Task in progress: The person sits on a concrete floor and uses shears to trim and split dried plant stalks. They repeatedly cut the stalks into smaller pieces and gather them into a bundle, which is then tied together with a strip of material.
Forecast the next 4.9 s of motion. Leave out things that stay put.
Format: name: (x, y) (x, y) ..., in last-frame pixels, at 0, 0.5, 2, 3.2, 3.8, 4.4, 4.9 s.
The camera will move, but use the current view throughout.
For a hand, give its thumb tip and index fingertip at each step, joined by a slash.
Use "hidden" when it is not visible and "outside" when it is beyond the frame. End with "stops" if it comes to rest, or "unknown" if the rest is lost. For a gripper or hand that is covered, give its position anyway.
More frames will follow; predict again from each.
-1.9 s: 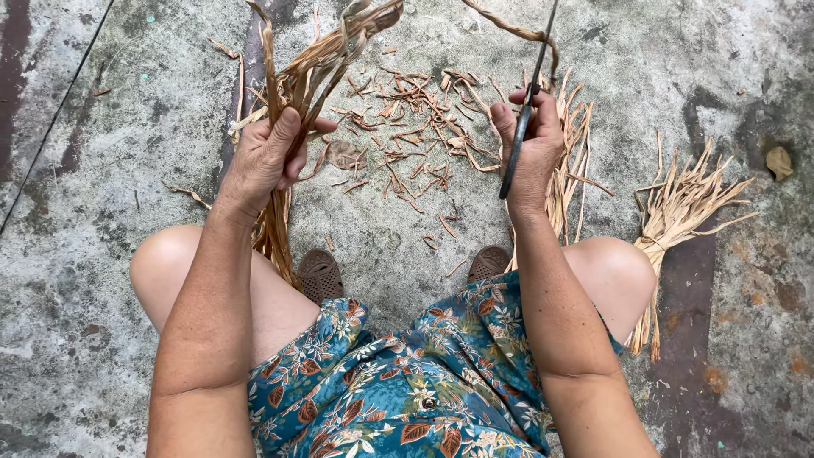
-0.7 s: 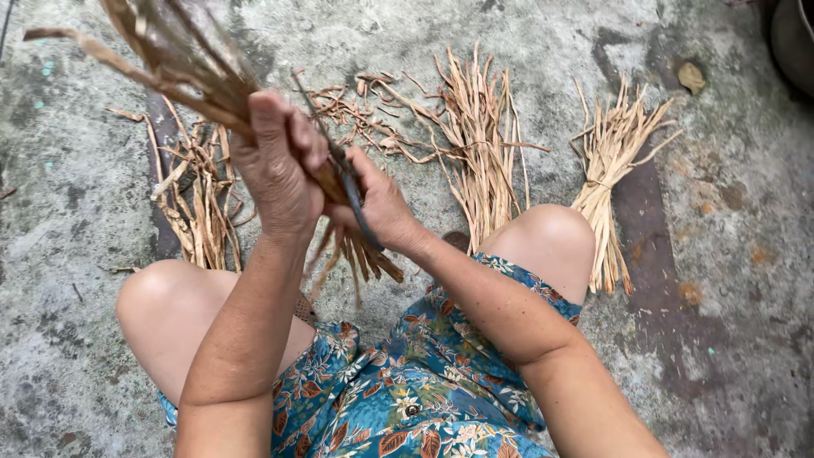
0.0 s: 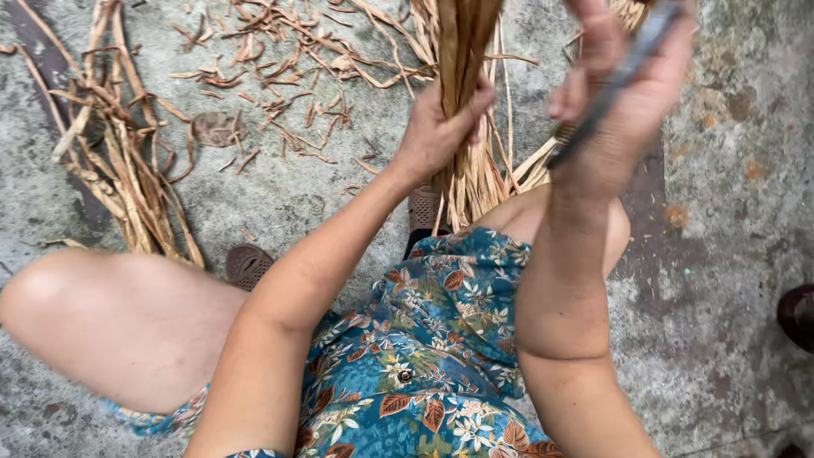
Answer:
metal shears: (630, 66) (716, 101) (511, 68) (448, 54) (285, 177) (287, 183) (327, 152)
bunch of dried stalks: (460, 76) (453, 133) hidden hidden hidden hidden hidden
bunch of dried stalks: hidden hidden (146, 216) (147, 199) (188, 186) (229, 163) (284, 143)
left hand: (492, 95)/(489, 97) (475, 170)/(450, 164) (174, 244)/(143, 243) (172, 180)/(176, 177) (195, 161)/(210, 165) (275, 162)/(292, 168) (248, 159)/(257, 161)
right hand: (614, 36)/outside (729, 123)/(680, 100) (539, 43)/(505, 84) (410, 55)/(416, 50) (281, 210)/(297, 198) (299, 214)/(295, 182) (320, 174)/(318, 150)

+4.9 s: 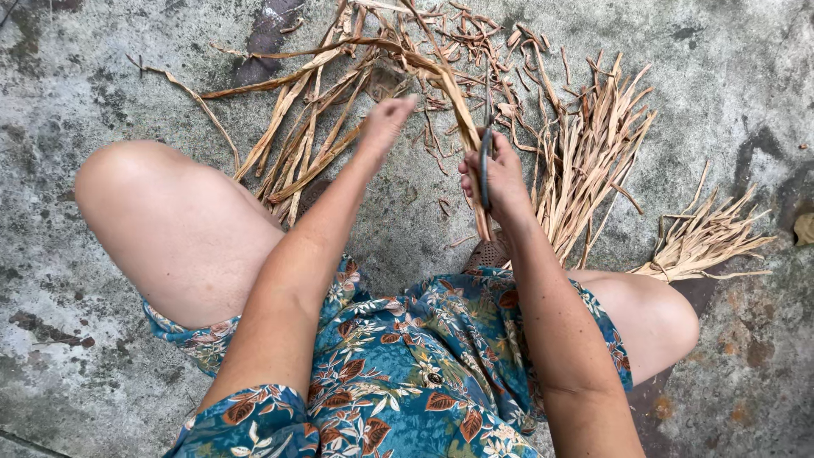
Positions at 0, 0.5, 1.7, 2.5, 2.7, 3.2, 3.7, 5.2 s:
metal shears: (486, 137) (505, 129) hidden (552, 112) (545, 110) (584, 122) (604, 103) (492, 119)
bunch of dried stalks: (460, 108) (474, 93) outside (521, 78) (506, 52) outside (452, 10) (465, 83)
bunch of wide dried stalks: (299, 140) (299, 140) (296, 94) (350, 94) stops
left hand: (417, 100)/(412, 108) (331, 112)/(280, 60) (289, 129)/(267, 123) (551, 14)/(566, 0) outside outside outside outside
right hand: (470, 150)/(476, 132) (482, 140)/(488, 148) outside (532, 133)/(527, 108) (522, 140)/(532, 99) (580, 115)/(562, 103) (599, 100)/(588, 92) (460, 141)/(461, 118)

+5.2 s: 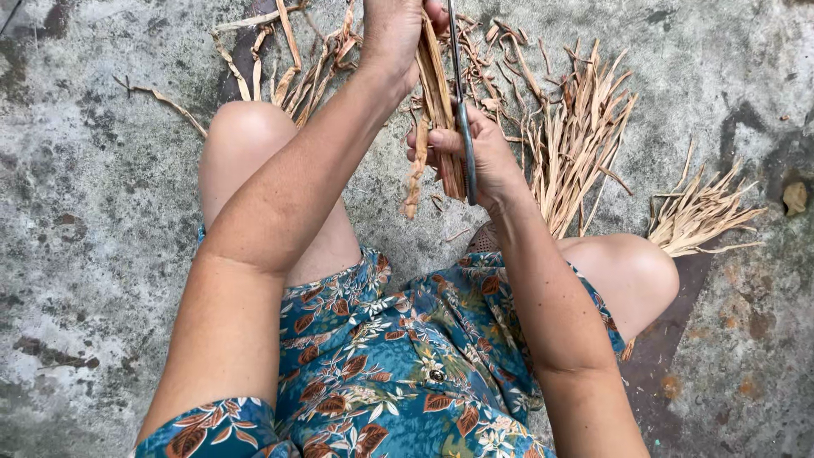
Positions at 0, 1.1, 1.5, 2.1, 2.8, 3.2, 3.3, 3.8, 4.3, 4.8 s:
metal shears: (462, 108) (423, 211) (475, 176) (509, 105) (517, 105) (523, 106) (545, 96) (689, 99) (696, 99) (645, 83)
bunch of dried stalks: (432, 76) (366, 49) (340, 5) (433, 49) (442, 59) (448, 59) (441, 54) (440, 79) (426, 79) (450, 111)
left hand: outside outside outside outside/(480, 34) (473, 22)/(480, 68) (473, 40)/(480, 79) (466, 36)/(473, 72) (444, 95)/(445, 116) (430, 95)/(437, 118) (449, 119)/(452, 155)
right hand: (431, 133)/(432, 111) (410, 222)/(412, 213) (461, 187)/(470, 181) (471, 141)/(500, 90) (478, 135)/(522, 85) (487, 130)/(517, 97) (504, 122)/(530, 95) (662, 122)/(656, 76) (671, 119)/(643, 100) (636, 113)/(599, 86)

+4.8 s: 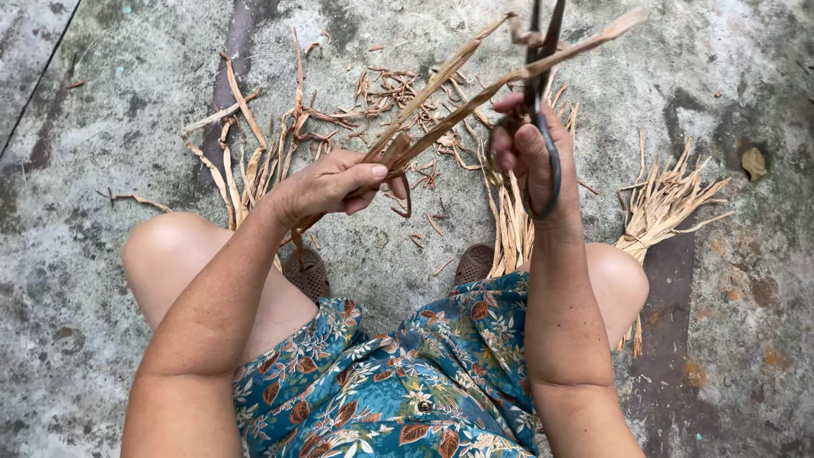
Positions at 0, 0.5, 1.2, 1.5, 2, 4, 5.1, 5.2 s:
metal shears: (534, 102) (426, 171) (490, 123) (508, 120) (491, 117) (411, 192) (407, 164) (403, 169)
bunch of dried stalks: (382, 159) (312, 123) (321, 132) (303, 125) (295, 129) (380, 160) (362, 134) (361, 134)
left hand: (380, 166)/(396, 195) (300, 89)/(346, 129) (317, 125)/(345, 165) (297, 117)/(330, 154) (294, 101)/(330, 119) (217, 32)/(228, 35) (341, 95)/(371, 93) (341, 94)/(368, 92)
right hand: (531, 128)/(503, 111) (442, 192)/(407, 183) (465, 136)/(472, 113) (483, 128)/(488, 108) (484, 125)/(471, 126) (382, 202)/(396, 186) (386, 199)/(405, 170) (382, 203)/(400, 174)

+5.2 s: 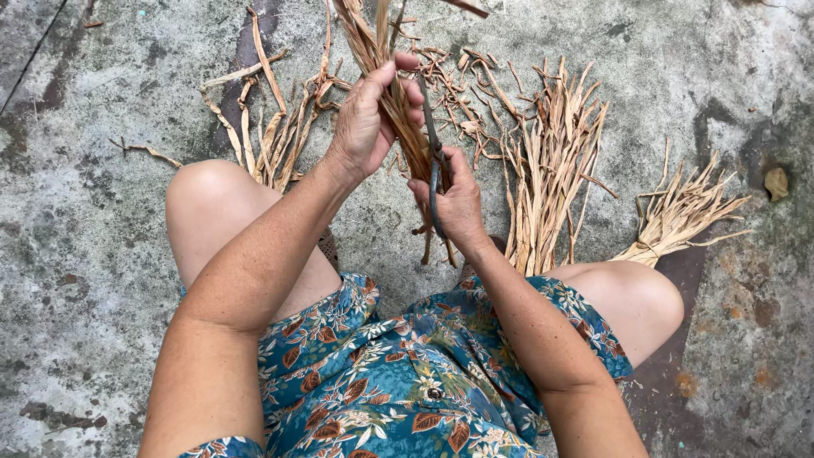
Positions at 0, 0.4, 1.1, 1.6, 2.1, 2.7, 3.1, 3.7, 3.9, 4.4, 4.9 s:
metal shears: (435, 150) (449, 142) (450, 144) (461, 140) (435, 161) (587, 188) (555, 218) (607, 186) (580, 204) (558, 173) (548, 126)
bunch of dried stalks: (398, 108) (384, 121) (382, 122) (377, 120) (396, 124) (581, 171) (552, 188) hidden hidden hidden hidden
bunch of wide dried stalks: (277, 140) (277, 140) (277, 140) (277, 140) (277, 140) (277, 140) (277, 140) (277, 140) (277, 140) (242, 180) (227, 138)
left hand: (384, 62)/(412, 64) (391, 68)/(397, 70) (399, 81)/(399, 78) (390, 72)/(391, 69) (378, 43)/(395, 66) (400, 67)/(405, 66) (348, 55)/(349, 63) (132, 111)/(135, 117) (198, 182)/(193, 179) (280, 210)/(254, 200) (247, 165)/(255, 167)
right hand: (409, 184)/(431, 156) (430, 179)/(441, 140) (429, 180)/(441, 142) (433, 167)/(445, 148) (396, 184)/(412, 161) (572, 191)/(585, 189) (532, 218)/(554, 222) (598, 169)/(618, 171) (568, 183)/(579, 187) (537, 158)/(555, 157) (520, 145)/(534, 125)

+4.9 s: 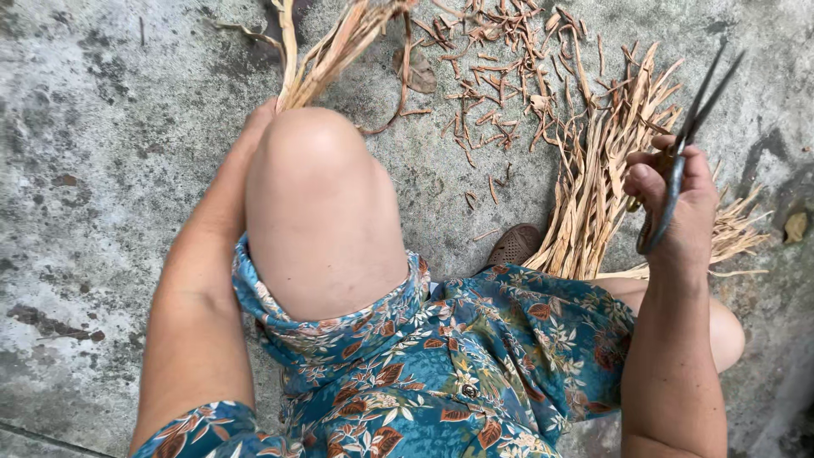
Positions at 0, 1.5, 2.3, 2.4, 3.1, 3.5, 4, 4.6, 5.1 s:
metal shears: (678, 150) (603, 103) (587, 107) (582, 105) (713, 114) (803, 148) (648, 100) (639, 126) (623, 113)
bunch of wide dried stalks: (309, 70) (551, 125) (541, 139) (545, 143) (632, 162) (684, 164) (580, 151) (537, 65) (526, 73)
few loose dried stalks: hidden hidden hidden hidden (460, 64) (311, 46) (314, 59) stops
left hand: (295, 92)/(301, 95) (547, 141)/(542, 123) (521, 132)/(514, 122) (521, 134)/(514, 120) (435, 24)/(426, 21) (320, 69)/(271, 26) (581, 195)/(584, 153) outside/(526, 14) outside
right hand: (638, 163)/(657, 142) (553, 114)/(572, 95) (547, 119)/(570, 92) (543, 120)/(566, 94) (667, 112)/(675, 99) (747, 137)/(763, 116) (621, 96)/(644, 78) (629, 115)/(604, 113) (611, 115)/(589, 112)

